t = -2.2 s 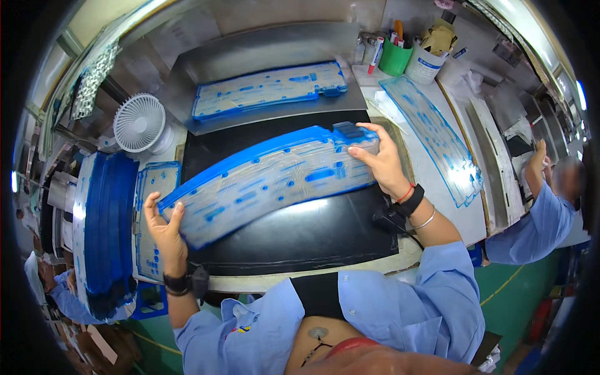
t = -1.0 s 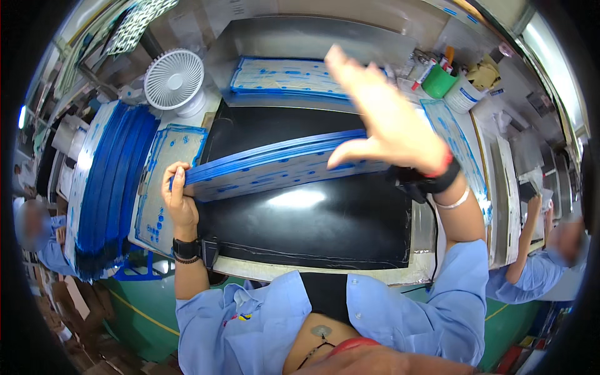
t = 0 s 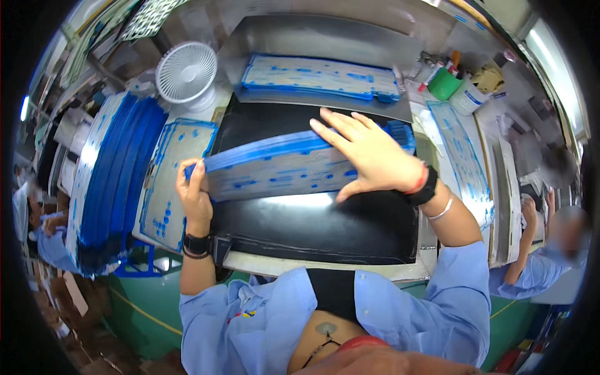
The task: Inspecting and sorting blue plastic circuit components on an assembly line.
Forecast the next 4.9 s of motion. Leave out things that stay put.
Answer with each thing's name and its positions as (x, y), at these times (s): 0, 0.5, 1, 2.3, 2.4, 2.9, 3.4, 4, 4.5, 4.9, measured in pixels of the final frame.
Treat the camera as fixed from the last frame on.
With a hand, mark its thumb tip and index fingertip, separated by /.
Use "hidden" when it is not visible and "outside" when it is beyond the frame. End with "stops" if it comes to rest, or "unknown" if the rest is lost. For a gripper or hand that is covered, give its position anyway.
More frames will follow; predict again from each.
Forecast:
stack of blue-edged circuit sheets: (300, 165) (308, 166) (306, 173) (305, 168) (299, 169) (300, 171) (300, 164) (308, 186) stops
left hand: (198, 165)/(200, 164) (188, 176)/(192, 174) (184, 173)/(192, 172) (188, 171)/(192, 166) (189, 170)/(193, 164) (185, 171)/(176, 153) (218, 179)/(207, 161) (218, 148)/(211, 93) unknown
right hand: (343, 185)/(324, 114) (404, 209)/(411, 161) (392, 181)/(398, 133) (354, 199)/(345, 121) (354, 196)/(339, 131) (407, 169)/(433, 112) (384, 159)/(385, 142) (397, 153)/(400, 139) (468, 125)/(467, 121) (496, 103)/(499, 104)

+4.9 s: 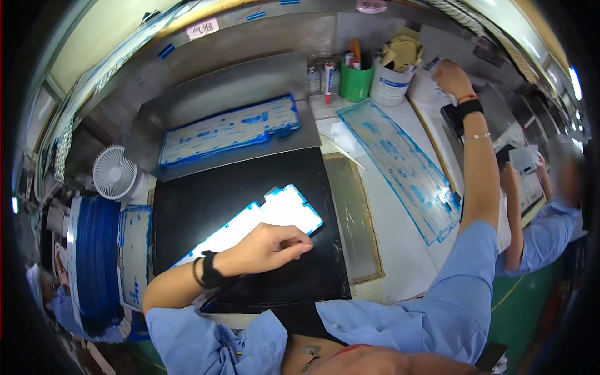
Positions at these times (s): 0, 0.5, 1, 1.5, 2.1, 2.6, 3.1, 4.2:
translucent blue circuit sheet: (401, 167) (409, 182) (417, 186) (428, 186) (402, 159) stops
white wiping cloth: (347, 138) (347, 138) (347, 138) (347, 138) (348, 98) stops
left hand: (304, 250)/(306, 247) (324, 233)/(324, 232) (324, 233)/(325, 233) (326, 233)/(326, 231) (326, 233)/(325, 232) (324, 234)/(325, 232) (324, 236)/(325, 234) (300, 198)/(304, 191)
right hand: (430, 73)/(435, 73) (369, 128)/(356, 107) (380, 139)/(359, 119) (384, 130)/(392, 122) (366, 104)/(357, 96) (429, 66)/(432, 64) (426, 69)/(432, 59) (309, 194)/(302, 178)

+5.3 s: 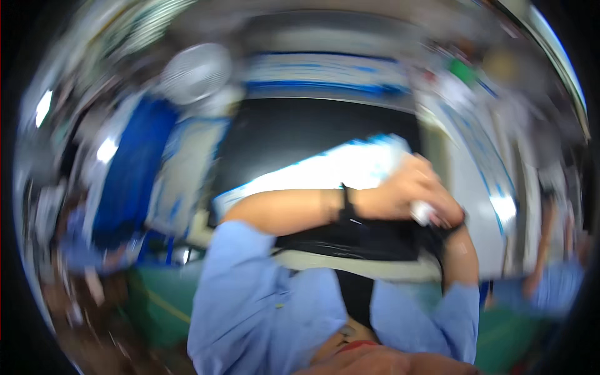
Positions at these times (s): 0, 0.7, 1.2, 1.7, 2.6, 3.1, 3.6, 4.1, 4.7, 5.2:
stack of blue-edged circuit sheets: (314, 176) (341, 190) (343, 190) (342, 193) (343, 206) (346, 207) (346, 205) (345, 211) stops
left hand: (436, 219)/(446, 210) (384, 162)/(385, 141) (382, 159)/(386, 133) (389, 147)/(386, 136) (387, 156)/(389, 154) (387, 160)/(389, 155) (385, 165)/(386, 154) (380, 168)/(379, 164) (379, 170)/(378, 163) (381, 164)/(377, 164)
right hand: (429, 186)/(435, 185) (447, 195)/(461, 189) (462, 239)/(480, 220) (424, 155)/(423, 156) (411, 158)/(412, 157) (415, 168)/(416, 167) (425, 171)/(423, 165) (422, 198)/(430, 189) (425, 170)/(426, 169) (422, 173)/(422, 170)

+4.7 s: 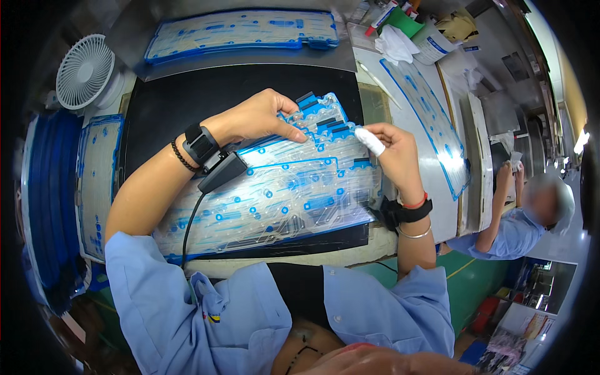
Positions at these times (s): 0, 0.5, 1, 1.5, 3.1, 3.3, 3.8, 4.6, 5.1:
left hand: (304, 142)/(301, 133) (305, 135)/(300, 135) (306, 133)/(302, 134) (306, 129)/(305, 133) (303, 118)/(304, 100) (302, 125)/(307, 114) (310, 130)/(312, 125) (312, 128)/(313, 127) (317, 130)/(313, 132)
right hand: (360, 135)/(361, 133) (356, 138)/(356, 133) (357, 143)/(355, 139) (361, 129)/(355, 121) (341, 125)/(341, 111) (341, 125)/(337, 116) (353, 125)/(351, 122) (356, 131)/(354, 130) (356, 134)/(354, 131)

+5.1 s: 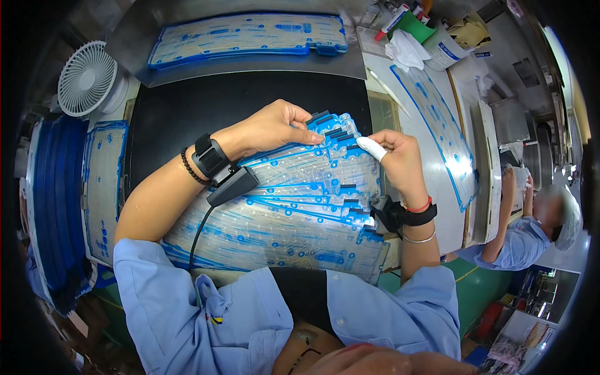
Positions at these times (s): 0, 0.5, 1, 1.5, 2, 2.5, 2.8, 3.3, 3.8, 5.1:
white pen-shaped craft knife: (388, 92) (388, 92) (388, 92) (388, 92) (391, 108) (405, 134) (380, 159) (366, 179) (361, 182) (361, 180)
left hand: (324, 143)/(320, 143) (321, 141)/(318, 142) (322, 140)/(319, 142) (323, 136)/(329, 139) (323, 158)/(325, 147) stops
right hand: (364, 146)/(362, 143) (367, 149)/(361, 140) (366, 152)/(361, 140) (371, 146)/(369, 134) (393, 99)/(383, 74) (381, 138)/(367, 122) (352, 158)/(355, 143) (350, 167)/(350, 152) (348, 166)/(348, 154) (346, 164)/(347, 153)

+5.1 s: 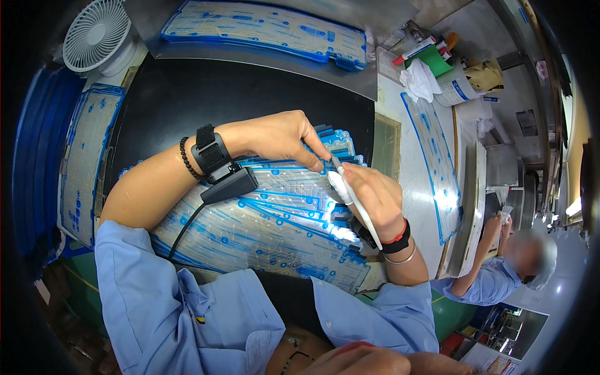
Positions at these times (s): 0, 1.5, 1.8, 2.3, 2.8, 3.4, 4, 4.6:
white pen-shaped craft knife: (358, 202) (406, 171) (404, 154) (390, 129) stops
left hand: (319, 170)/(326, 160) (318, 172)/(325, 160) (318, 171)/(322, 160) (316, 164)/(339, 115) (314, 166)/(316, 158) (301, 173)/(302, 167) (305, 149)/(306, 128) (318, 153)/(314, 155)
right hand: (345, 182)/(348, 171) (381, 151)/(386, 138) (405, 141)/(399, 129) (349, 156)/(351, 155) (350, 152)/(348, 150) (354, 168)/(350, 164) (349, 157)/(348, 142) (356, 155)/(354, 150)

